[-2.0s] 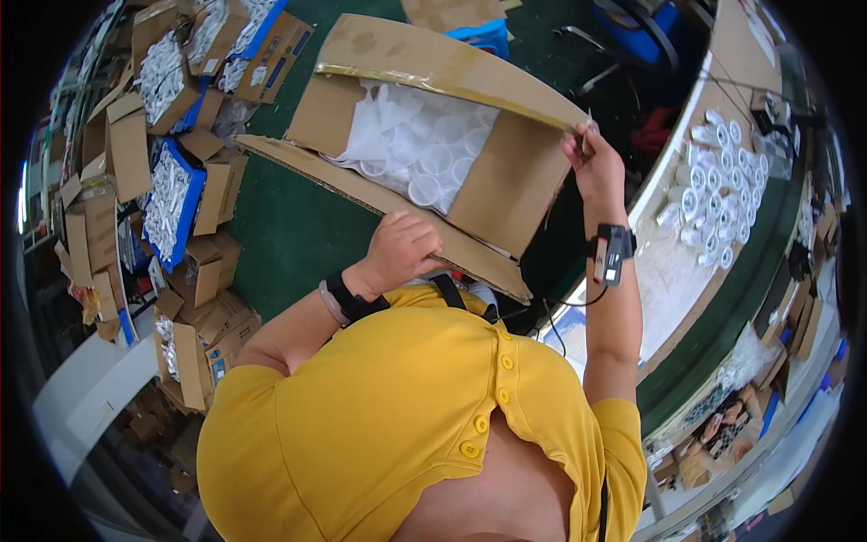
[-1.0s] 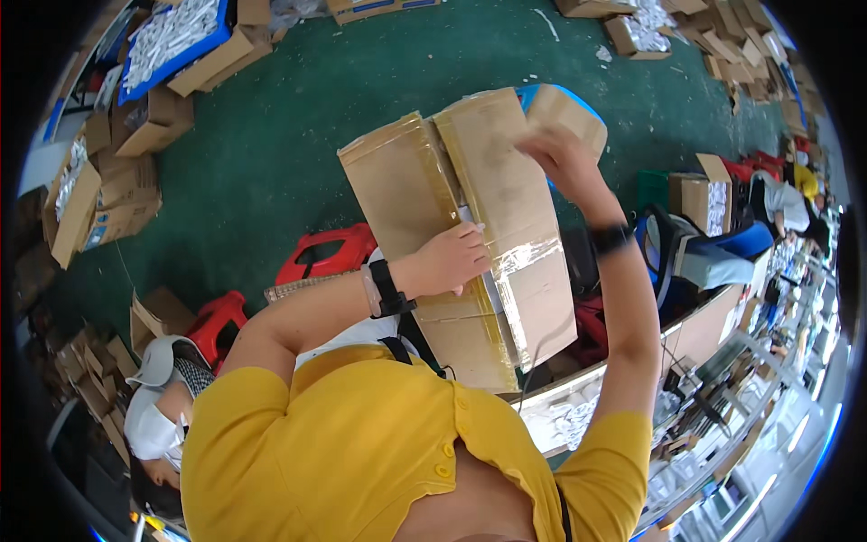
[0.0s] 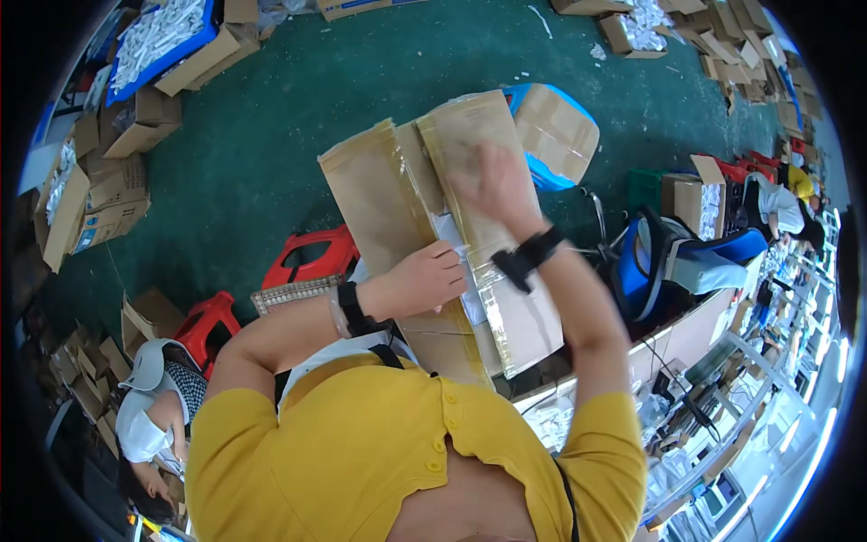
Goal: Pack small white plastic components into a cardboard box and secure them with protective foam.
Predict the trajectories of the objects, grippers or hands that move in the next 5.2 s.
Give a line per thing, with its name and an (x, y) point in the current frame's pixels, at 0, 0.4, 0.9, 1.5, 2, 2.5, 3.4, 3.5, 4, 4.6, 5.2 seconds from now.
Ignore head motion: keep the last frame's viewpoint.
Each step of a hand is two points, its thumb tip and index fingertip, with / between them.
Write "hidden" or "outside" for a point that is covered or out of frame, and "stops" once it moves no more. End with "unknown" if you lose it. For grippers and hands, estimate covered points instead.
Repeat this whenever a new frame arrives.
large cardboard box: (444, 244) (455, 249) (482, 243) (496, 287) (501, 331) (505, 289) (508, 366) (508, 366) (508, 366) (508, 366) (484, 282)
small cutting blade: hidden hidden hidden hidden hidden (528, 370) (497, 492) (489, 515) outside hidden hidden
white foam sheet: (460, 242) (460, 242) (460, 242) (460, 242) (460, 242) (497, 254) (499, 233) (505, 245) (521, 322) (478, 387) (406, 255)
left hand: (440, 306)/(453, 288) (442, 308)/(460, 286) (433, 298)/(449, 277) (395, 320)/(403, 311) (377, 334)/(389, 316) (540, 318)/(547, 303) (427, 308)/(451, 298) (427, 310)/(446, 301) (487, 369)/(491, 371) (382, 433)/(391, 436) (400, 316)/(405, 289)
right hand: (460, 176)/(477, 147) (471, 194)/(481, 170) (548, 260)/(550, 244) (534, 280)/(536, 272) (540, 352)/(544, 348) (522, 374)/(516, 369) (475, 497)/(481, 490) (467, 517)/(475, 513) outside outside outside

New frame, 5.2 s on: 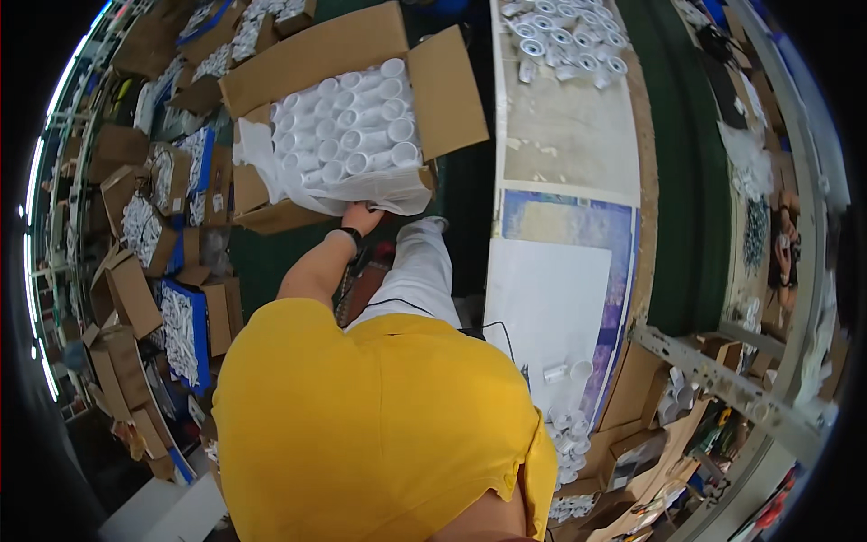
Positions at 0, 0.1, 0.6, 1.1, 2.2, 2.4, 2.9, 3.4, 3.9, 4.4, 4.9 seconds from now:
white foam sheet: (355, 191) (367, 190) (344, 205) (329, 200) (305, 146) (312, 133) (300, 133) (354, 141) (420, 206) (412, 179) (347, 170)
torn white foam scrap: (253, 146) (253, 146) (253, 146) (232, 174) (201, 188) (201, 188) (201, 188) hidden hidden hidden hidden
left hand: (386, 207)/(373, 198) (389, 205)/(380, 198) (328, 197)/(324, 193) (252, 161)/(248, 143) (255, 194)/(258, 200) (256, 181)/(258, 186) (270, 199)/(260, 194) (335, 205)/(348, 188) (337, 158)/(333, 136) (374, 180)/(374, 150) (331, 177)/(339, 172)
right hand: outside (695, 509)/(706, 499) (408, 190)/(398, 163) (414, 187)/(407, 174) (446, 150)/(453, 131) (449, 152)/(454, 132) (454, 143)/(467, 128) (374, 198)/(360, 167) (435, 181)/(438, 175) (431, 169)/(437, 159) (437, 231)/(434, 225)

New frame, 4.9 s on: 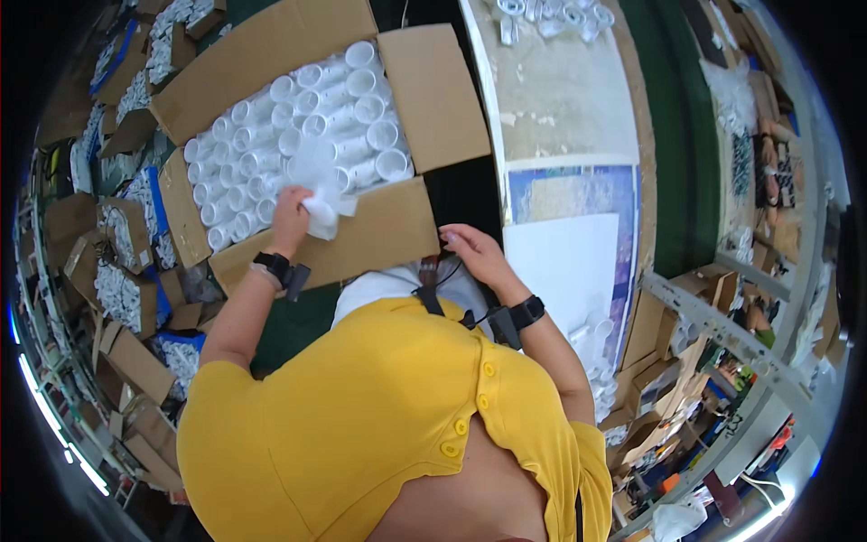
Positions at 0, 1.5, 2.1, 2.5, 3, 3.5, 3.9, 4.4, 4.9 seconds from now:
white foam sheet: (317, 187) (301, 214) (294, 250) (213, 250) (213, 255) (180, 324) (187, 318) (173, 343) (205, 341)
left hand: (305, 205)/(312, 196) (292, 189)/(289, 175) (294, 225)/(287, 212) (239, 226)/(228, 219) (248, 222)/(245, 217) (220, 265)/(208, 262) (224, 262)/(212, 255) (187, 311)/(175, 314) (245, 240)/(237, 222)
right hand: (449, 241)/(442, 232) (488, 325)/(492, 313) (459, 312)/(463, 302) (448, 284)/(448, 275) (439, 243)/(438, 235) (429, 232)/(426, 224) (433, 226)/(428, 217) (428, 232)/(426, 225) (434, 270)/(432, 266)

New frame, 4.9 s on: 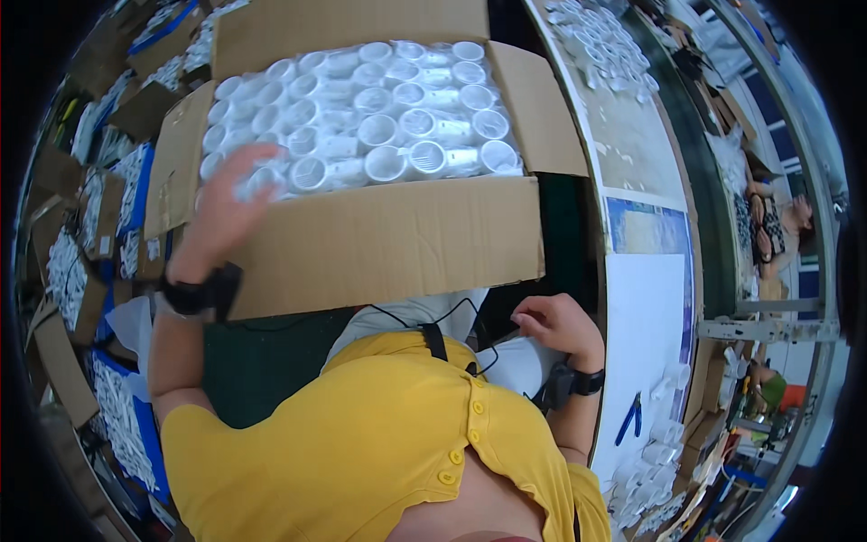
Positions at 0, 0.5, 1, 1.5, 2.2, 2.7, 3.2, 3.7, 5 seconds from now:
white plastic fan housing: (499, 159) (499, 159) (499, 159) (499, 159) (521, 157) (515, 163) (479, 155) (422, 118) (402, 78)
white plastic fan housing: (490, 126) (490, 126) (490, 126) (490, 126) (490, 126) (490, 126) (490, 126) (490, 126) (498, 103)
bunch of clear plastic bags: hidden hidden hidden (494, 185) (544, 155) (543, 162) (524, 164) (511, 146) (527, 122)
left hand: (267, 189)/(268, 157) (397, 235)/(408, 184) (398, 242)/(412, 192) (448, 230)/(450, 179) (451, 234)/(454, 191) (464, 222)/(460, 167) (478, 196)/(457, 145) (435, 162)/(419, 133) (414, 114)/(416, 111)
right hand: (528, 307)/(522, 304) (506, 215)/(513, 214) (527, 201)/(534, 193) (514, 171)/(520, 168) (563, 126)/(549, 138) (564, 126)/(555, 132) (556, 117)/(543, 123) (510, 134)/(514, 127) (536, 98)/(528, 98)

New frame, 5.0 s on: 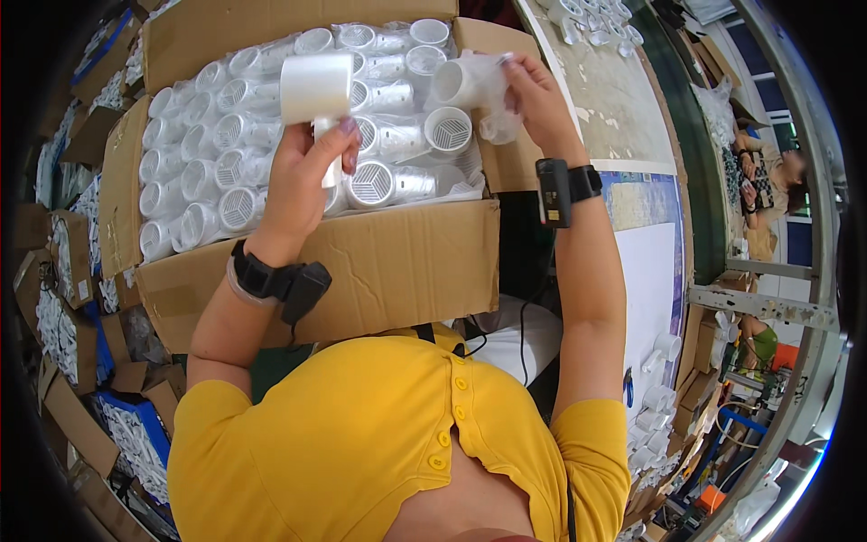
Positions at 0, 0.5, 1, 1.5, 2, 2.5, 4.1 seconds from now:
white plastic fan housing: (317, 89) (317, 5) (322, 16) (318, 24) (305, 26) (318, 27) (226, 40)
white plastic fan housing: (425, 61) (425, 61) (425, 61) (421, 36) (409, 35) (409, 35) hidden
white plastic fan housing: (429, 31) (429, 31) (429, 31) (431, 31) (432, 31) (432, 30) (420, 14)
bunch of clear plastic bags: (493, 98) (516, 73) (501, 47) (464, 42) (478, 40) (468, 40) (374, 103)
left hand: (345, 124)/(349, 114) (347, 29)/(351, 36) (347, 34)/(352, 34) (346, 43)/(348, 43) (333, 41)/(336, 41) (345, 43)/(347, 42) (257, 33)/(258, 36)
right hand: (503, 67)/(493, 67) (550, 22)/(539, 21) (441, 61)/(449, 57) (469, 15)/(461, 25) (479, 17)/(487, 7) (463, 41)/(463, 33) (354, 62)/(354, 62)

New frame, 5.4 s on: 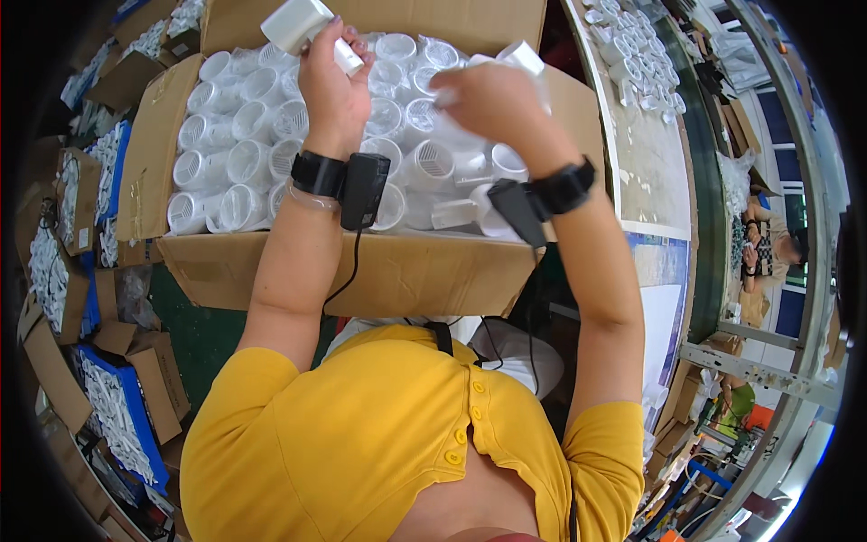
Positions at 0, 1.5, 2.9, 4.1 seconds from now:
white plastic fan housing: (298, 24) hidden (426, 61) hidden
bunch of clear plastic bags: (474, 129) (466, 77) (517, 64) (585, 124)
right hand: (445, 105)/(448, 86) (472, 29)/(464, 36) (572, 28)/(548, 32) (649, 116)/(625, 95)

